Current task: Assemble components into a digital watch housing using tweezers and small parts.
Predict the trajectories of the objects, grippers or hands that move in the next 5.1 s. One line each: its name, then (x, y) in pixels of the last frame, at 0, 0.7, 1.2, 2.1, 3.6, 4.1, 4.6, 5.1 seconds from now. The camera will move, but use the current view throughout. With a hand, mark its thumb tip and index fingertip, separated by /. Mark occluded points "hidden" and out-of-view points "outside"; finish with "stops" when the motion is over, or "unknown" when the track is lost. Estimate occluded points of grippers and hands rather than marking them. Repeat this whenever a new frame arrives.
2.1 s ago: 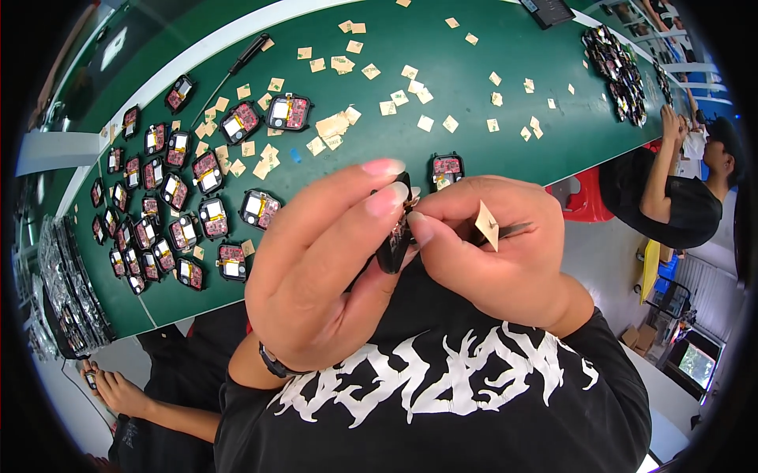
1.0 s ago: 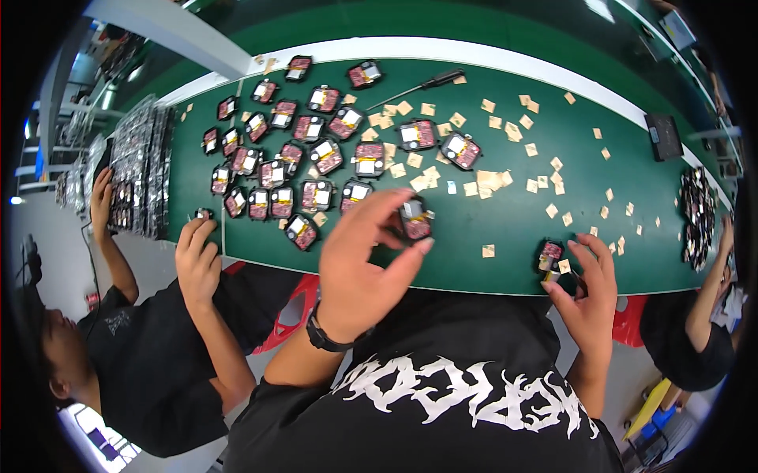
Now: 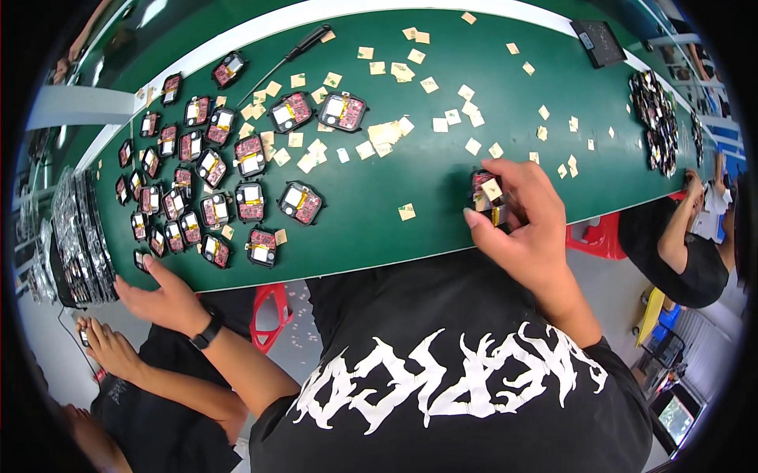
black watch housing with red circuit board: (487, 196) (441, 206) (427, 203) (434, 200) (431, 200) (421, 196) (416, 192) (407, 194)
metal tweezers: hidden (542, 184) (481, 235) (476, 235) (486, 223) (479, 208) (480, 220) (467, 233)
tan adhesive backing paper: (491, 188) (539, 173) (457, 205) (443, 201) (457, 216) (456, 189) (460, 215) (440, 233)
left hand: (145, 256)/(120, 269) (436, 221)/(436, 181) (425, 212)/(420, 182) (429, 210)/(427, 186) (427, 214)/(429, 190) (421, 213)/(428, 188) (414, 211)/(423, 180) (404, 212)/(413, 184)
right hand: (475, 216)/(486, 166) (520, 202)/(505, 193) (474, 225)/(465, 223) (454, 218)/(462, 219) (455, 218)/(455, 200) (445, 209)/(445, 203) (447, 216)/(440, 188) (435, 238)/(424, 187)

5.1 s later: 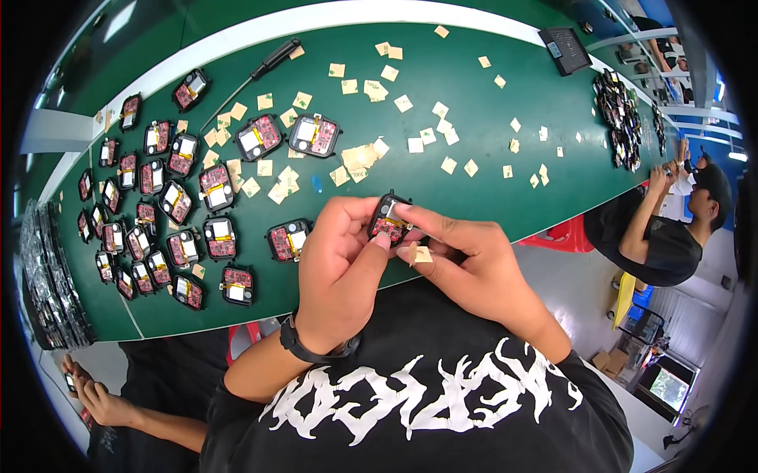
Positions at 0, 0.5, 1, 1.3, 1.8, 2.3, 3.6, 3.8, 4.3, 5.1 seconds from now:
black watch housing with red circuit board: (390, 220) (392, 211) (175, 261) (126, 300) (127, 324) (117, 338) hidden hidden hidden hidden
black watch housing with red circuit board: hidden hidden hidden hidden hidden (440, 217) (405, 216) (402, 217) (414, 223) (419, 229)
metal tweezers: (448, 252) (540, 182) (597, 136) (586, 152) (552, 198) (466, 289) (451, 242) (447, 238) (486, 215) (496, 235)
tan adhesive backing paper: (420, 254) (536, 176) hidden hidden hidden (445, 300) (417, 211) (414, 216) (465, 183) (479, 204)
left hand: (383, 237)/(390, 207) (369, 219)/(367, 189) (173, 272)/(153, 256) (140, 298)/(127, 292) (126, 310)/(116, 309) (406, 248)/(407, 190) (406, 226)/(414, 194) (403, 231)/(413, 201) (413, 233)/(427, 202) (413, 239)/(426, 216)
right hand: (415, 259)/(401, 208) (530, 192)/(529, 166) (596, 141)/(605, 134) (603, 133)/(609, 123) (607, 140)/(610, 123) (476, 237)/(466, 226) (436, 231)/(442, 236) (435, 237)/(442, 237) (441, 233)/(444, 183) (450, 244)/(457, 235)

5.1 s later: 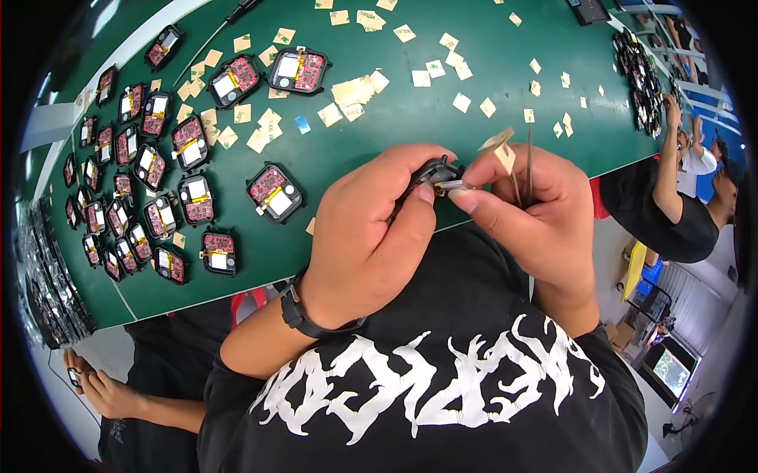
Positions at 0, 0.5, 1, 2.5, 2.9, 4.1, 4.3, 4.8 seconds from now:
black watch housing with red circuit board: (431, 180) (428, 176) (427, 183) (104, 292) (76, 286) (77, 331) (73, 362) (86, 362)
metal tweezers: (522, 189) (509, 171) (491, 132) hidden hidden hidden hidden hidden
tan adhesive backing paper: (502, 151) (494, 138) (469, 83) hidden hidden hidden hidden hidden
left hand: (423, 192)/(439, 164) (431, 197)/(438, 151) (429, 198)/(437, 146) (107, 286)/(99, 278) (100, 291)/(75, 259) (125, 317)/(77, 256) (102, 321)/(65, 273) (113, 329)/(82, 285)
right hand: (468, 199)/(476, 188) (445, 185)/(462, 182) (444, 168)/(460, 146) (628, 143)/(641, 140) (634, 126)/(638, 117) (633, 112)/(639, 106) (629, 106)/(635, 98) (609, 97)/(618, 91)

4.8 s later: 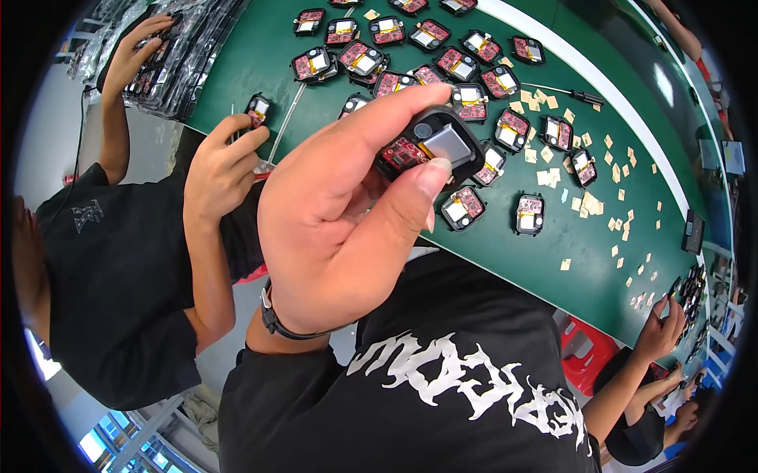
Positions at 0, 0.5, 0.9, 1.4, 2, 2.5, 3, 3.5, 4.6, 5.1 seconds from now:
black watch housing with red circuit board: (432, 149) (293, 123) (264, 103) (310, 103) (310, 103) (310, 103) (310, 103) (310, 103) hidden hidden
black watch housing with red circuit board: (666, 307) (653, 279) (646, 269) (615, 245) (609, 237) (626, 247) (632, 236) (634, 247) (617, 231) (617, 237)
metal tweezers: hidden hidden hidden (596, 299) (613, 305) (616, 304) (624, 312) (641, 293) (638, 281) (634, 288)
left hand: (433, 166)/(430, 95) (292, 128)/(294, 110) (247, 106)/(243, 107) (471, 154)/(470, 117) (605, 250)/(623, 214) (620, 258)/(641, 224) (618, 252)/(636, 254) (618, 253)/(632, 269) (614, 242)/(625, 215) (614, 243)/(631, 228)
right hand: (667, 298)/(674, 297) (651, 287)/(659, 284) (641, 281)/(649, 275) (613, 275)/(624, 263) (602, 304)/(613, 292) (622, 300)/(623, 286) (627, 301)/(625, 304) (638, 284)/(636, 293) (621, 265)/(627, 257) (616, 275)/(629, 255)

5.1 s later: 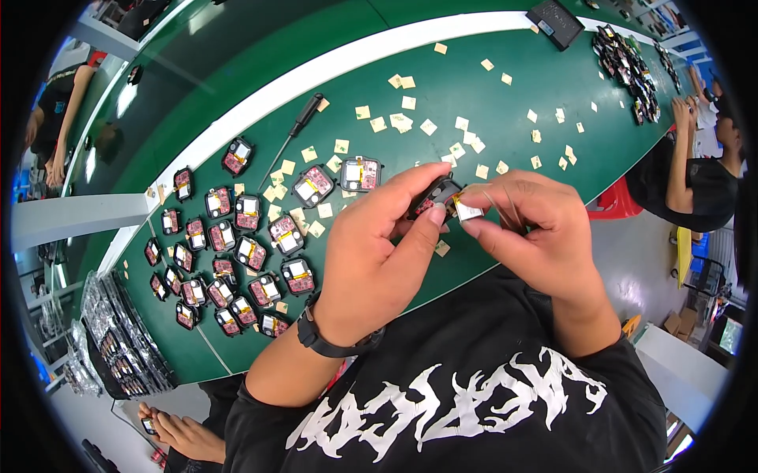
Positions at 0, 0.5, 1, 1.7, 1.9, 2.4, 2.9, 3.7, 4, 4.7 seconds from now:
black watch housing with red circuit board: (436, 201) (436, 206) (455, 197) (471, 223) (474, 225) (460, 224) (466, 217) (460, 239) (433, 239) (421, 268)
metal tweezers: (512, 213) (512, 210) (517, 204) (525, 198) (536, 196) (522, 276) hidden hidden hidden hidden
tan adhesive backing paper: hidden hidden hidden (526, 163) (530, 163) (501, 269) (561, 244) hidden hidden hidden
left hand: (438, 212)/(446, 169) (436, 217)/(444, 176) (446, 216)/(450, 167) (470, 238)/(477, 189) (474, 241)/(483, 196) (458, 239)/(460, 186) (465, 251)/(452, 170) (457, 256)/(455, 212) (431, 267)/(412, 201) (394, 313)/(392, 226)
right hand: (477, 226)/(468, 197) (467, 217)/(467, 208) (470, 213)/(466, 196) (489, 213)/(511, 201) (491, 221)/(508, 209) (483, 247)/(478, 207) (513, 245)/(504, 178) (628, 111)/(642, 108) (631, 103)/(639, 105) (579, 153)/(585, 135)

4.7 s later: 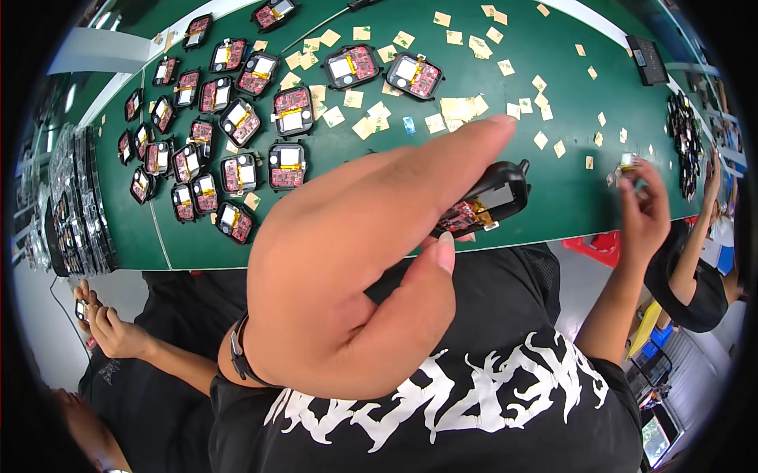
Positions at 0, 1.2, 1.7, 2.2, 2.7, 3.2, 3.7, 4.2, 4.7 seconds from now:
black watch housing with red circuit board: (483, 201) (488, 236) (484, 240) (486, 252) (435, 230) (165, 192) (154, 213) stops
black watch housing with red circuit board: (625, 173) (534, 204) (534, 204) (534, 204) (534, 204) (534, 204) (545, 193) (569, 202) (623, 232)
metal tweezers: hidden (550, 304) (508, 294) (479, 291) (534, 269) (580, 209) (553, 198) (572, 198) hidden
left hand: (418, 250)/(462, 130) (409, 275)/(478, 188) (412, 274)/(474, 187) (419, 282)/(497, 221) (402, 264)/(449, 194) (163, 211)/(145, 191) (146, 214)/(148, 214) (322, 196)/(315, 151) (608, 216)/(590, 201)
right hand: (624, 182)/(637, 169) (516, 311)/(505, 294) (523, 287)/(542, 272) (512, 294)/(524, 285) (555, 258)/(558, 250) (553, 216)/(592, 158) (539, 213)/(551, 167) (542, 218)/(556, 176) (629, 214)/(621, 187)

